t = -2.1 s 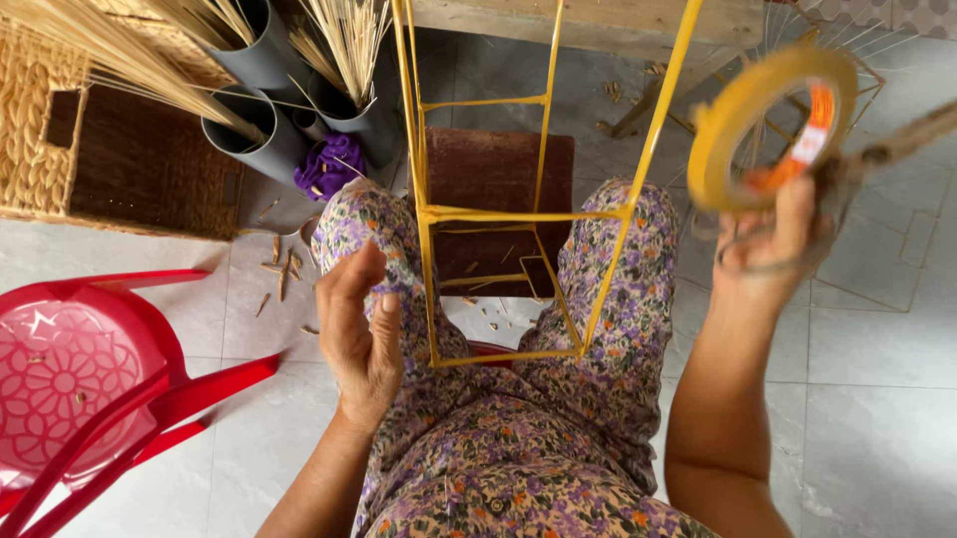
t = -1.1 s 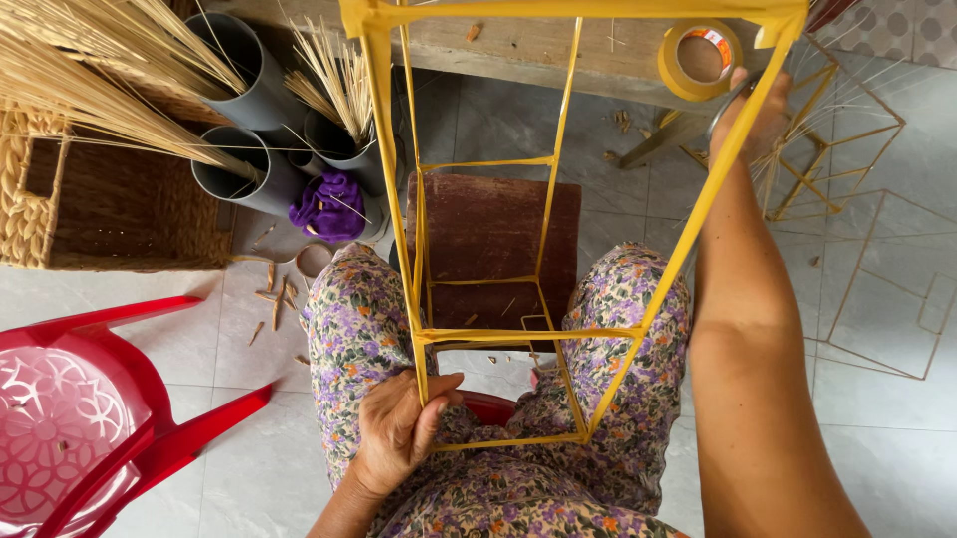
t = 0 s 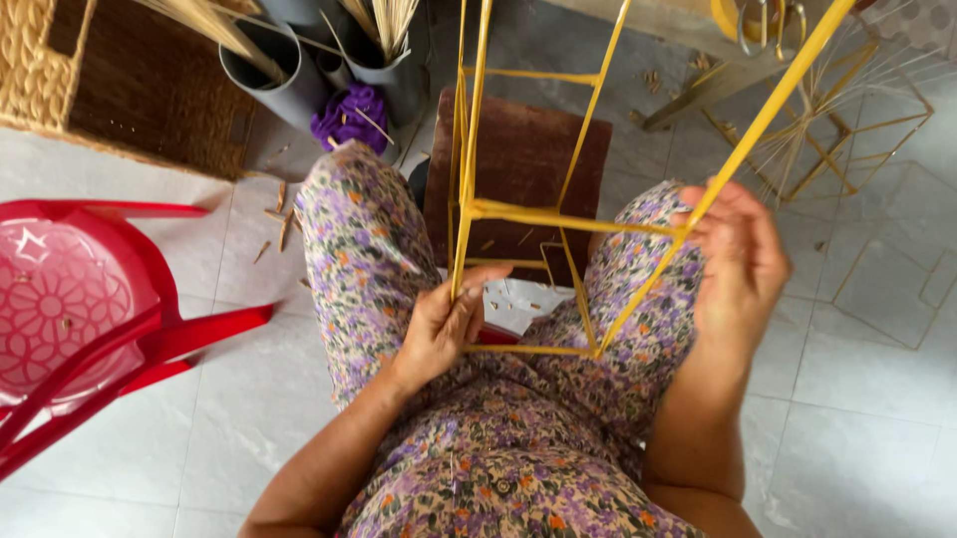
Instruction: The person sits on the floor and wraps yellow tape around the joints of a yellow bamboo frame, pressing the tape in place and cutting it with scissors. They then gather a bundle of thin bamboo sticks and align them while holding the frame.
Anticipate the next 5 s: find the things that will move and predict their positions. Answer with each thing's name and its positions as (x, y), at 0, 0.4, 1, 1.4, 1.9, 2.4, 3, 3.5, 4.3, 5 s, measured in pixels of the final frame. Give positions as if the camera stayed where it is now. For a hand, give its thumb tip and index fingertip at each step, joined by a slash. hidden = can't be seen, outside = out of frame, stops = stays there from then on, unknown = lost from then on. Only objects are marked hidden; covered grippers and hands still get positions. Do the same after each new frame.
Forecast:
yellow box-shaped frame: (583, 172) (577, 160) (577, 177) (546, 173) (522, 175) (498, 149) (564, 126) (571, 125) (572, 106) (556, 89)
dark red wooden stool: (519, 184) (519, 184) (519, 184) (519, 184) (519, 184) (519, 184) (519, 184) (515, 187) (537, 145) (543, 143)
left hand: (478, 286)/(504, 266) (457, 276)/(499, 225) (458, 264)/(492, 245) (419, 247)/(407, 174) (382, 231)/(309, 154) (382, 241)/(341, 173) (390, 210)/(365, 176) (439, 161)/(432, 186) (472, 170)/(483, 181) (490, 289)/(487, 273)
right hand: (728, 218)/(723, 183) (890, 301)/(935, 279) (874, 270)/(800, 251) (744, 266)/(726, 263) (670, 274)/(673, 248) (647, 256)/(656, 231) (681, 266)/(688, 242) (690, 273)/(701, 248) (703, 241)/(714, 211) (695, 217)/(699, 194)

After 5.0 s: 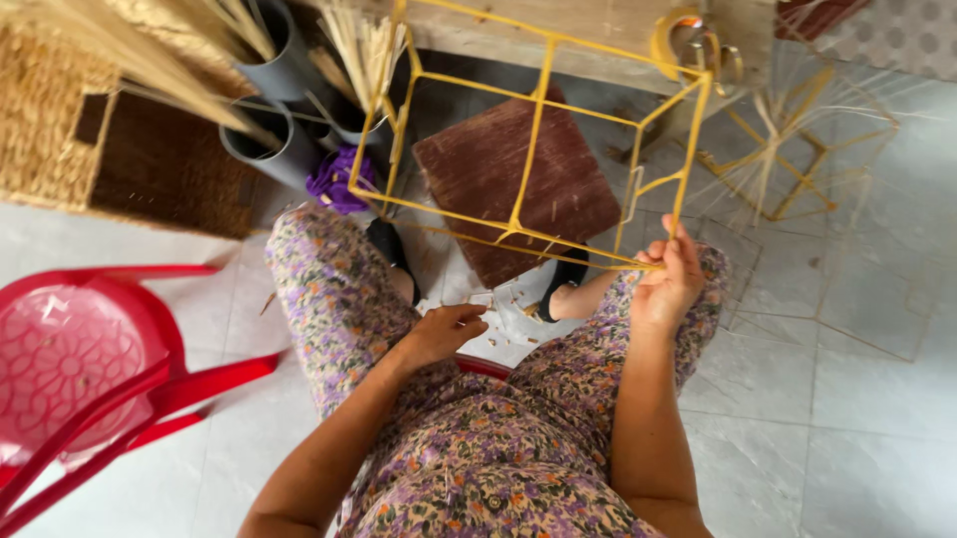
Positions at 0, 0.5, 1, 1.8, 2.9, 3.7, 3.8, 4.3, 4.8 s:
yellow box-shaped frame: (531, 134) (546, 140) (568, 125) (591, 135) (562, 165) (535, 160) (534, 166) (536, 163) (544, 166)
dark red wooden stool: (516, 185) (516, 185) (516, 185) (516, 185) (513, 210) (509, 222) stops
left hand: (484, 325)/(482, 310) (482, 323)/(482, 309) (507, 320)/(505, 302) (522, 295)/(507, 268) (515, 273)/(507, 264) (498, 292)/(478, 266) (502, 298)/(489, 276) (512, 314)/(515, 300) (430, 284)/(432, 271)
right hand: (673, 243)/(675, 220) (676, 239)/(681, 219) (696, 233)/(688, 218) (717, 223)/(723, 202) (712, 233)/(715, 206) (703, 218)/(691, 206) (707, 223)/(691, 210) (707, 217)/(700, 198) (701, 227)/(708, 205)

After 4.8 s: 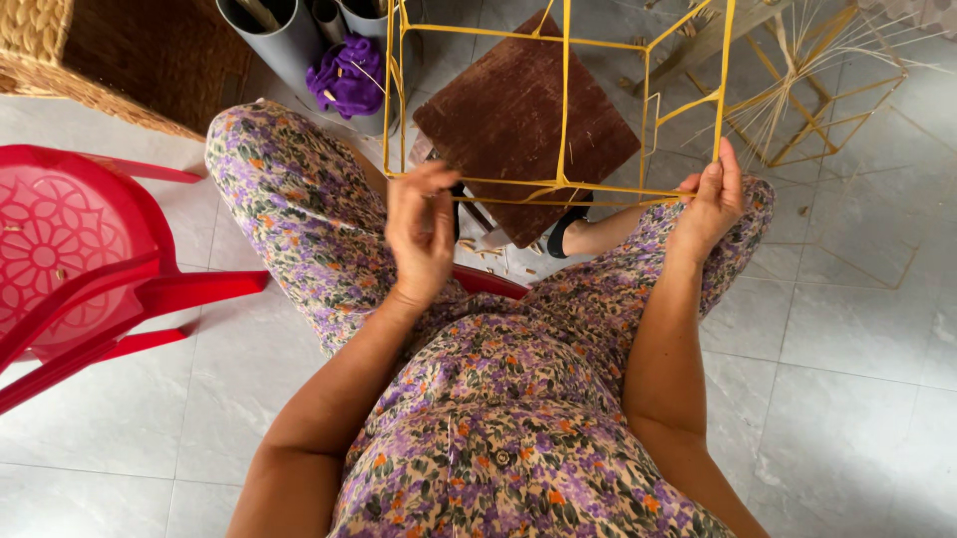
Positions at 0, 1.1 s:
yellow box-shaped frame: (561, 87) (565, 124)
left hand: (444, 193)/(449, 178) (392, 169)/(370, 135)
right hand: (715, 159)/(725, 136) (682, 226)/(718, 199)

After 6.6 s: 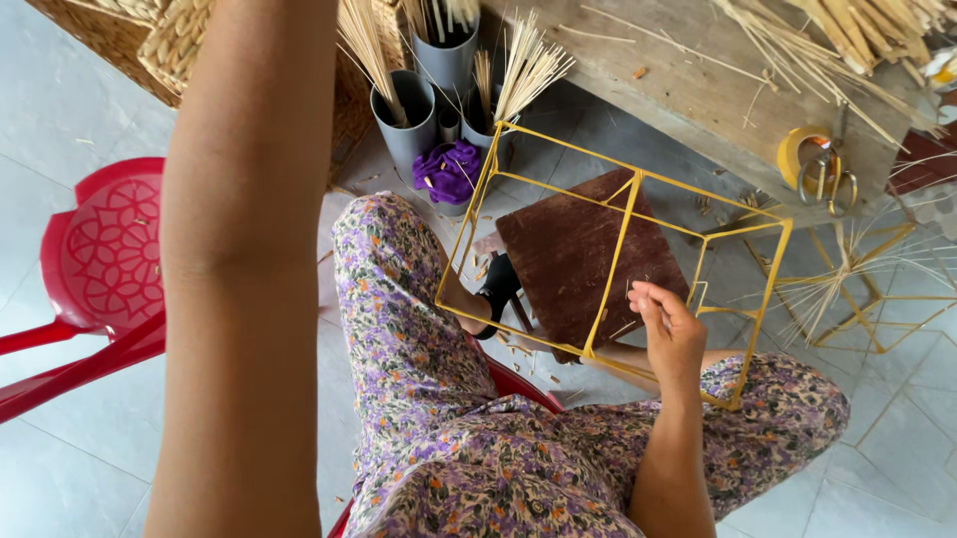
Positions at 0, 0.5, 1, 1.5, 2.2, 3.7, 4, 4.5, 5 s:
bundle of thin bamboo sticks: hidden hidden (620, 237) (629, 258) (592, 280) (558, 278) stops
right hand: (643, 299)/(639, 285) (764, 347)/(805, 288) (583, 303)/(586, 256) (638, 305)/(598, 295) (636, 305)/(629, 294) (663, 274)/(660, 264) (684, 275)/(681, 264) (633, 273)/(626, 270) (666, 264)/(651, 259)

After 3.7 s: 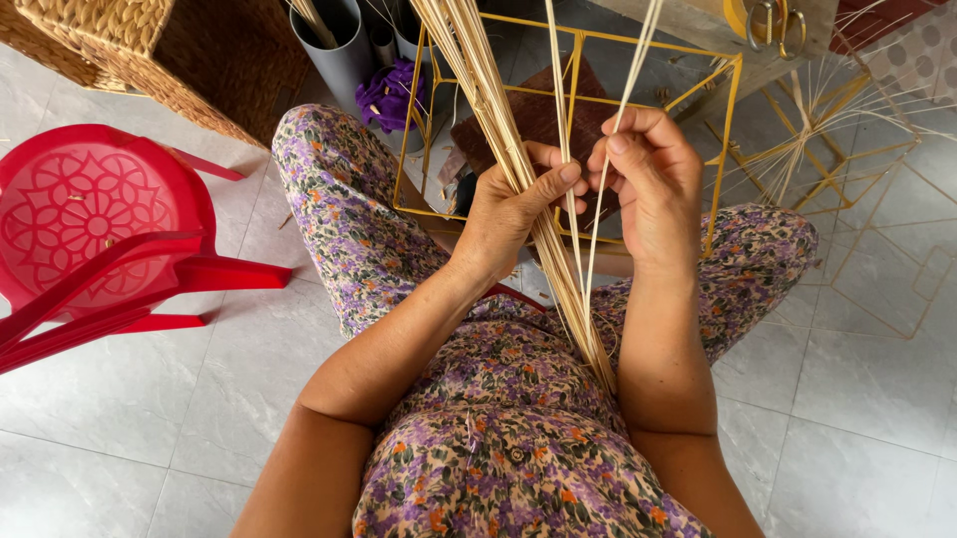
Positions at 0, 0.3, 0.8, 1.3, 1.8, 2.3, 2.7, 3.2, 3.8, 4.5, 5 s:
left hand: (566, 172)/(568, 164) (564, 172)/(568, 164) (569, 179)/(579, 174) (564, 175)/(567, 164) (563, 172)/(572, 167) (566, 173)/(571, 167) (567, 173)/(569, 166) (560, 170)/(561, 165) (561, 173)/(562, 165) (548, 171)/(569, 161) (574, 187)/(559, 123)
right hand: (618, 136)/(614, 128) (639, 132)/(635, 123) (588, 141)/(583, 144) (619, 123)/(605, 124) (626, 116)/(607, 127) (601, 128)/(587, 132) (595, 130)/(594, 133) (625, 120)/(617, 121) (627, 117)/(613, 114) (605, 125)/(594, 130) (575, 149)/(573, 143)

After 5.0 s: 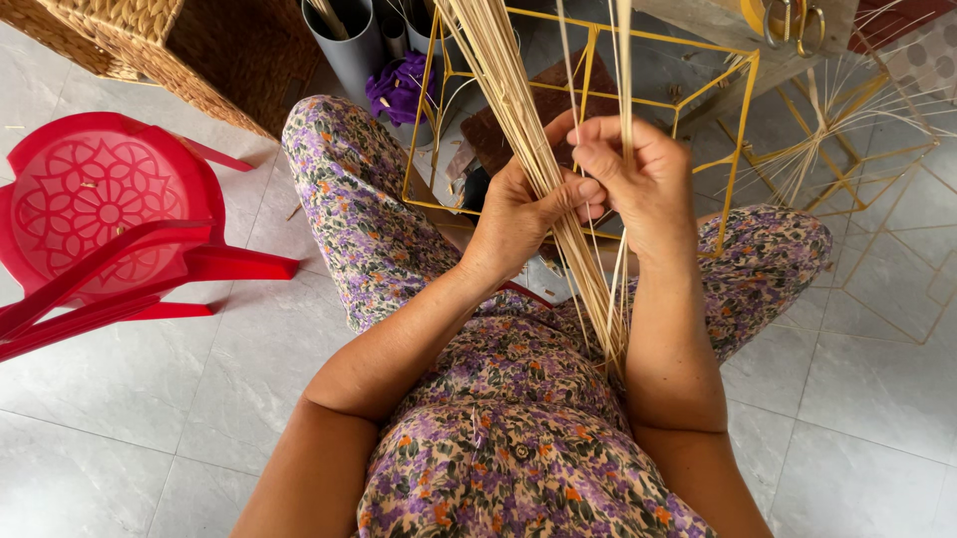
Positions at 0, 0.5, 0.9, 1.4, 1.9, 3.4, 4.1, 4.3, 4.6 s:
bundle of thin bamboo sticks: (543, 167) (551, 166) (550, 167) (557, 169) (568, 171) (582, 171) (577, 173) (582, 172) (585, 174)
left hand: (584, 183)/(570, 117) (568, 175)/(579, 133) (585, 181)/(584, 137) (566, 175)/(579, 134) (586, 180)/(581, 129) (588, 152)/(597, 126) (591, 160)/(605, 141) (567, 155)/(597, 127) (585, 158)/(589, 118)
right hand: (586, 144)/(584, 138) (632, 120)/(615, 123) (583, 154)/(586, 147) (630, 131)/(616, 137) (576, 158)/(589, 149) (622, 118)/(626, 109) (622, 116)/(621, 118) (654, 107)/(637, 115) (608, 134)/(619, 132)

